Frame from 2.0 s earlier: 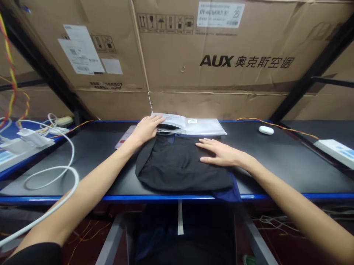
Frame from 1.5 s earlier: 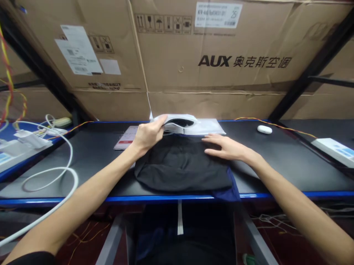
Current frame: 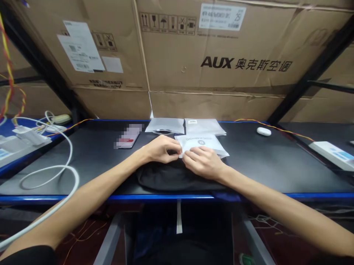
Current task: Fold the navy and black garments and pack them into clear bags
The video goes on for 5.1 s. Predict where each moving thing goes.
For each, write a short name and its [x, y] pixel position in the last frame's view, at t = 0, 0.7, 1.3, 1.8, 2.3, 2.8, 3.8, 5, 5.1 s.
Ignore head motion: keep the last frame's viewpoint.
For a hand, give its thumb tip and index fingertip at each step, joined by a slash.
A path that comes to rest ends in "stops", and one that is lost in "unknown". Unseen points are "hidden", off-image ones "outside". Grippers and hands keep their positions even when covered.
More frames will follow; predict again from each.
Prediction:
frosted zip bag with round logo: [202, 145] [190, 141] [190, 140] [188, 140] [190, 138] [188, 138] [201, 124] stops
black garment: hidden [190, 150] [193, 147] [188, 150] [186, 154] [184, 167] [182, 169] [193, 156] [194, 156]
left hand: [178, 154]/[179, 158] [164, 143]/[170, 146] [182, 151]/[191, 152] [190, 152]/[189, 147] [176, 148]/[187, 150] [170, 168]/[188, 159] [165, 166]/[183, 163] [183, 165]/[192, 152] [182, 163]/[191, 152]
right hand: [186, 159]/[187, 160] [213, 154]/[213, 157] [211, 153]/[211, 156] [209, 156]/[204, 159] [211, 153]/[210, 155] [208, 156]/[203, 150] [221, 132]/[216, 130] [218, 157]/[211, 147] [219, 158]/[212, 148]

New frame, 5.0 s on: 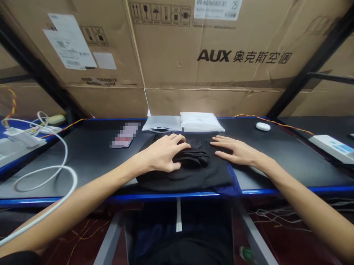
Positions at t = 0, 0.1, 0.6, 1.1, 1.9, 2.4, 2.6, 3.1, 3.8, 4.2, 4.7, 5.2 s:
black garment: [191, 154] [191, 154] [210, 137] [212, 148] [189, 145] [191, 147] [187, 148] [182, 147] [185, 149] [187, 156] [185, 156] [186, 154]
left hand: [181, 163]/[189, 149] [180, 161]/[188, 150] [205, 145]/[206, 136] [208, 145]/[200, 152] [170, 146]/[169, 140] [187, 151]/[182, 152] [166, 138]/[163, 141] [149, 139]/[152, 137] [153, 160]/[154, 158] [154, 175]/[154, 175] [176, 133]/[180, 132] [179, 130]/[179, 127]
right hand: [217, 154]/[210, 144] [218, 155]/[211, 145] [221, 152]/[213, 143] [222, 141]/[216, 136] [218, 147]/[211, 141] [213, 157]/[207, 149] [215, 155]/[208, 150] [216, 155]/[208, 149] [227, 167]/[228, 168] [229, 173]/[222, 174] [217, 149]/[215, 146] [215, 134]/[217, 135]

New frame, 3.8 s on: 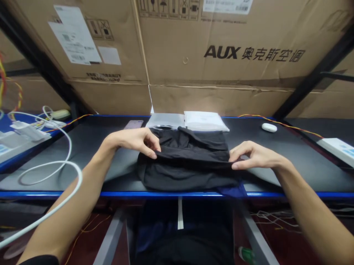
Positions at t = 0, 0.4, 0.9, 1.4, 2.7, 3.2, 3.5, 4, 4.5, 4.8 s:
frosted zip bag: [166, 121] [166, 121] [166, 121] [166, 121] [166, 121] [171, 120] [171, 120] [170, 120] [164, 113] [177, 115]
black garment: [191, 148] [192, 155] [190, 155] [189, 152] [189, 157] stops
black garment: hidden hidden hidden hidden hidden hidden hidden hidden [162, 117] [173, 123]
left hand: [156, 158]/[157, 156] [157, 173]/[157, 173] [180, 132]/[184, 130] [183, 128]/[183, 125] [185, 156]/[188, 143] [167, 129]/[172, 123] [164, 130]/[167, 120] [164, 126]/[167, 122] [154, 109]/[155, 108] [165, 115]/[167, 113]
right hand: [232, 168]/[232, 169] [234, 173]/[226, 175] [222, 149]/[219, 145] [219, 133]/[221, 134] [201, 160]/[194, 144] [202, 160]/[194, 144] [202, 159]/[194, 144] [202, 159]/[194, 144] [202, 158]/[196, 144] [205, 154]/[199, 142]

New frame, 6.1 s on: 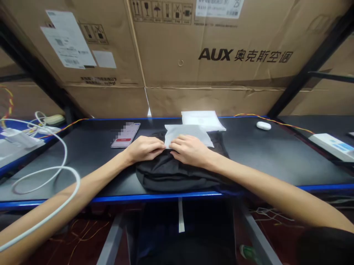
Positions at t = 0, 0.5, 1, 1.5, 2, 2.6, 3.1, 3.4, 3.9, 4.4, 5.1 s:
frosted zip bag: [189, 135] [188, 135] [182, 134] [182, 134] [183, 133] [185, 131] [185, 131] [185, 131] [188, 129] [199, 119] [203, 120]
black garment: hidden hidden hidden [181, 142] [185, 141] [187, 142] [184, 145] [186, 156] [185, 159] [187, 159] [190, 150]
left hand: [164, 149]/[165, 149] [164, 149]/[163, 151] [160, 144]/[158, 148] [157, 139]/[156, 142] [172, 150]/[180, 145] [188, 142]/[182, 141] [177, 143]/[185, 141] [170, 152]/[182, 151] [163, 165]/[185, 162] [161, 166]/[185, 161] [177, 150]/[187, 141]
right hand: [173, 152]/[173, 151] [176, 148]/[177, 152] [195, 147]/[195, 149] [203, 146]/[205, 149] [202, 146]/[202, 149] [200, 148]/[200, 152] [202, 148]/[201, 151] [204, 147]/[203, 149] [207, 140]/[203, 141] [218, 123]/[213, 123] [215, 144]/[209, 139]

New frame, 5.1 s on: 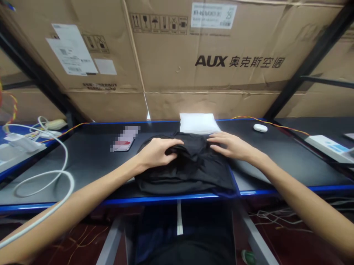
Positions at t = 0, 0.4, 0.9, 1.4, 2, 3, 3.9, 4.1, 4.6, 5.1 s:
black garment: [187, 152] [194, 158] [192, 157] [210, 149] [210, 152] [196, 148] [181, 147] [182, 148] [184, 149] [185, 158]
left hand: [174, 153]/[184, 144] [182, 167]/[198, 148] [175, 153]/[194, 150] [203, 155]/[205, 146] [201, 149]/[198, 152] [181, 155]/[179, 147] [144, 146]/[144, 137] [153, 141]/[156, 137] [161, 143]/[158, 144] [151, 180]/[153, 180]
right hand: [212, 147]/[206, 142] [215, 152]/[208, 145] [217, 153]/[209, 146] [223, 146]/[215, 141] [219, 153]/[210, 144] [217, 155]/[210, 146] [217, 155]/[210, 146] [217, 153]/[210, 145] [208, 150]/[206, 153] [229, 176]/[221, 178]

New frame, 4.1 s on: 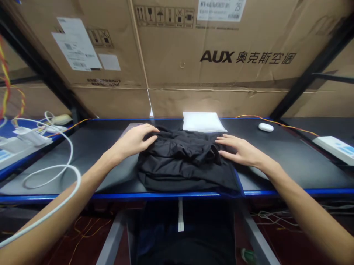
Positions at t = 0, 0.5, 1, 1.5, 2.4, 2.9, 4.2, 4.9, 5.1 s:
black garment: [185, 146] [186, 146] [187, 156] [189, 155] [192, 153] [190, 154] stops
left hand: [156, 138]/[159, 134] [164, 140]/[160, 141] [153, 177]/[155, 177] [172, 139]/[177, 134] [180, 130]/[181, 126] [187, 160]/[188, 141] unknown
right hand: [220, 152]/[213, 143] [211, 148]/[209, 152] [232, 175]/[224, 177] [223, 152]/[219, 146] [219, 136]/[219, 132] [197, 162]/[189, 140] [198, 165]/[190, 143] unknown

